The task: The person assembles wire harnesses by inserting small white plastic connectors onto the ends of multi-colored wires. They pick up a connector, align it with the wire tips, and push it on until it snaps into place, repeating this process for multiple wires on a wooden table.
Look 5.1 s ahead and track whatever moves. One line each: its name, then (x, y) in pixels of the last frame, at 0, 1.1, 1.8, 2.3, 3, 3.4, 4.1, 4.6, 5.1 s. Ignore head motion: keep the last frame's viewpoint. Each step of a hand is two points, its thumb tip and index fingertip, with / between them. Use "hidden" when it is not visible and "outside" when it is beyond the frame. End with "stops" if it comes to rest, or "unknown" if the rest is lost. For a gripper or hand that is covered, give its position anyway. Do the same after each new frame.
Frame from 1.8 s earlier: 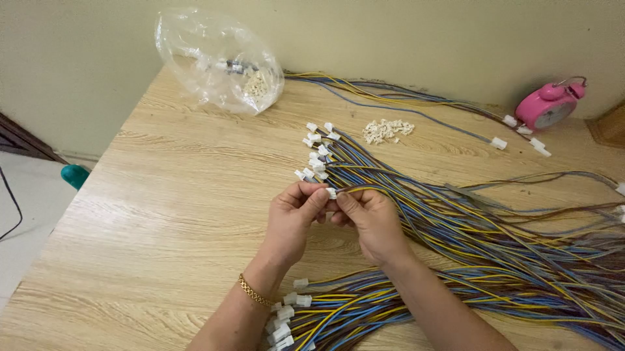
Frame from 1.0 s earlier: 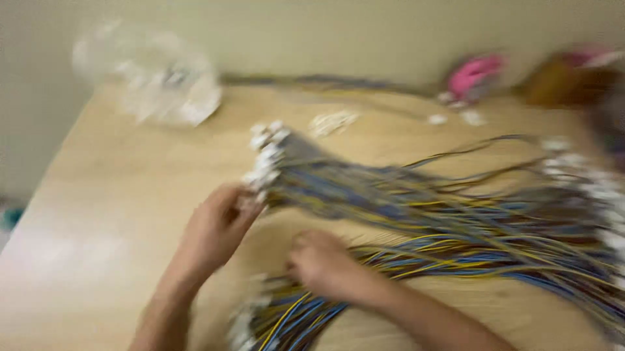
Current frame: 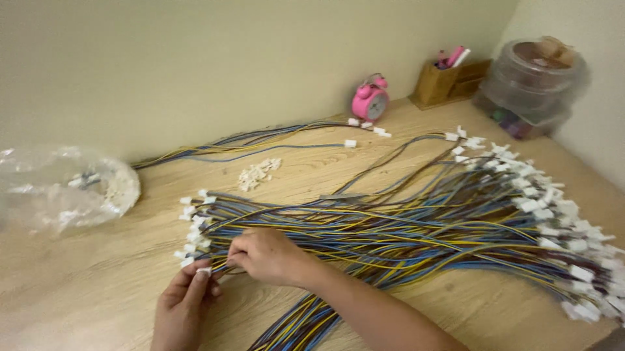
left hand: (202, 274)/(210, 264) (196, 277)/(205, 268) (202, 274)/(208, 267) (200, 271)/(208, 258) (197, 273)/(204, 269) (201, 270)/(207, 275) (212, 274)/(216, 277) (199, 267)/(206, 272) (210, 270)/(212, 269)
right hand: (229, 263)/(235, 261) (229, 268)/(227, 261) (227, 258)/(229, 254) (226, 258)/(230, 254) (222, 281)/(223, 270) (218, 263)/(222, 255) (262, 176)/(270, 174) (218, 285)/(215, 281) (231, 275)/(230, 269)

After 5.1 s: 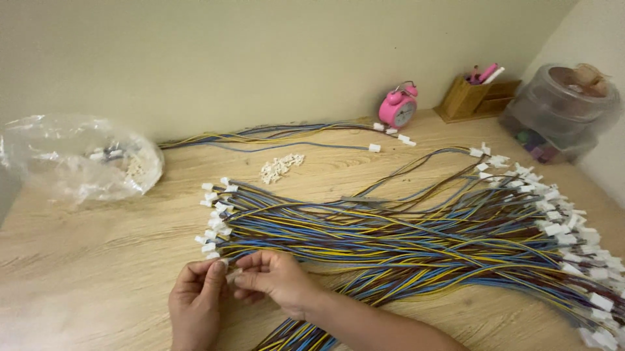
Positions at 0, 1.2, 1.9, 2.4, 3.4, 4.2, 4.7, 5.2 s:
right hand: (241, 274)/(239, 267) (240, 266)/(237, 259) (238, 262)/(234, 263) (234, 263)/(230, 264) (234, 266)/(228, 264) (235, 266)/(230, 263) (234, 271)/(228, 262) (233, 272)/(231, 264)

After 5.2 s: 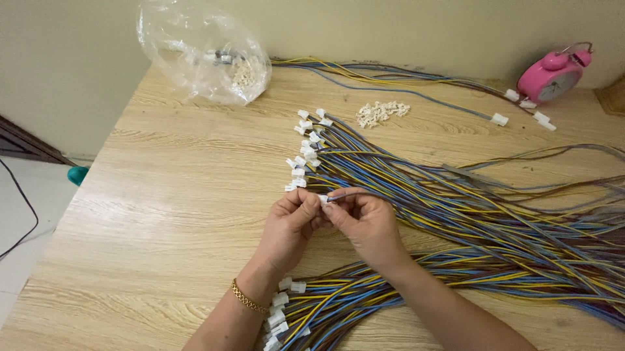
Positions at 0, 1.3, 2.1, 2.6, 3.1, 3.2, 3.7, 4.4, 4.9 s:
wire harness with white connector: (326, 199) (326, 200) (317, 195) (310, 195) (313, 196) stops
small white plastic clip: hidden hidden hidden hidden (375, 146) (375, 146) (378, 149) (310, 219) hidden
left hand: (312, 196)/(316, 205) (313, 198)/(316, 206) (304, 192)/(307, 199) (299, 192)/(302, 197) (302, 195)/(306, 200) (303, 194)/(306, 199) (305, 195)/(308, 199) (301, 191)/(308, 189) (307, 196)/(313, 191)
right hand: (330, 207)/(329, 200) (333, 206)/(327, 203) (343, 203)/(335, 207) (390, 132)/(393, 125) (399, 132)/(397, 128) (393, 137)/(392, 132) (379, 146)/(382, 146) (312, 223)/(305, 215) (321, 203)/(316, 197)

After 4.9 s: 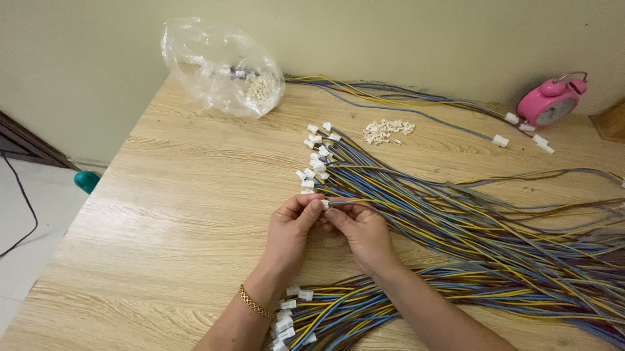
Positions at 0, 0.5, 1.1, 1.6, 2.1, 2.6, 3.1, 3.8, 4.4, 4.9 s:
wire harness with white connector: (327, 204) (331, 205) (330, 209) (333, 210) (328, 207) (328, 210) (323, 203) (316, 227) stops
wire harness with white connector: hidden hidden hidden hidden hidden hidden hidden (281, 264) (315, 197) (313, 199)
left hand: (318, 203)/(323, 198) (323, 206)/(327, 202) (320, 205)/(326, 202) (323, 206)/(328, 204) (317, 201)/(326, 200) (319, 206)/(324, 205) (317, 197)/(319, 196) (308, 188)/(316, 187) (307, 196)/(315, 187) (304, 198)/(311, 193)
right hand: (331, 211)/(325, 205) (330, 212)/(327, 207) (335, 215)/(332, 210) (335, 214)/(333, 210) (338, 213)/(331, 211) (337, 216)/(333, 216) (330, 242)/(330, 240) (352, 255)/(355, 255) (374, 208)/(373, 209) (403, 150)/(408, 143)

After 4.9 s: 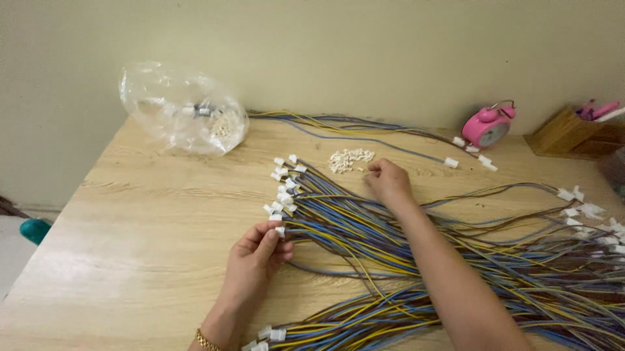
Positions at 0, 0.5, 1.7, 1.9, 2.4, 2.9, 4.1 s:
wire harness with white connector: (282, 231) (288, 229) (280, 233) (280, 229) (288, 230) (293, 231) (298, 235)
small white plastic clip: hidden (363, 169) (298, 235) (291, 246) (297, 244) (303, 234) hidden
left hand: (273, 231)/(280, 225) (280, 230)/(287, 223) (275, 230)/(280, 229) (274, 227)/(279, 225) (283, 233)/(284, 226) (288, 235)/(290, 230) (292, 238)/(296, 234)
right hand: (367, 176)/(371, 169) (363, 170)/(366, 171) (300, 235)/(303, 227) (294, 250)/(296, 243) (307, 244)/(303, 236) (313, 235)/(306, 231) (304, 243)/(301, 235)

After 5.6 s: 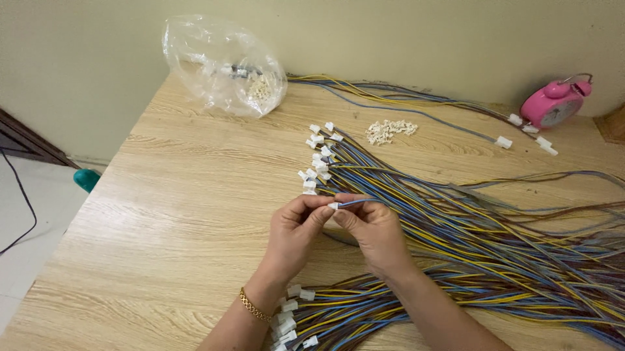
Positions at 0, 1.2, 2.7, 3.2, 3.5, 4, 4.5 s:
wire harness with white connector: (336, 205) (316, 197) (319, 194) (328, 200) stops
small white plastic clip: hidden hidden (318, 223) (330, 205) hidden hidden hidden
left hand: (329, 210)/(332, 205) (311, 199)/(314, 195) (309, 195)/(313, 191) (321, 203)/(323, 198) (324, 205)/(327, 201) (318, 201)/(323, 197) (317, 202)/(322, 199)
right hand: (340, 213)/(338, 201) (391, 168)/(386, 171) (324, 223)/(314, 217) (337, 206)/(331, 202) (335, 208)/(329, 203) (340, 205)/(331, 204) (336, 208)/(326, 204)

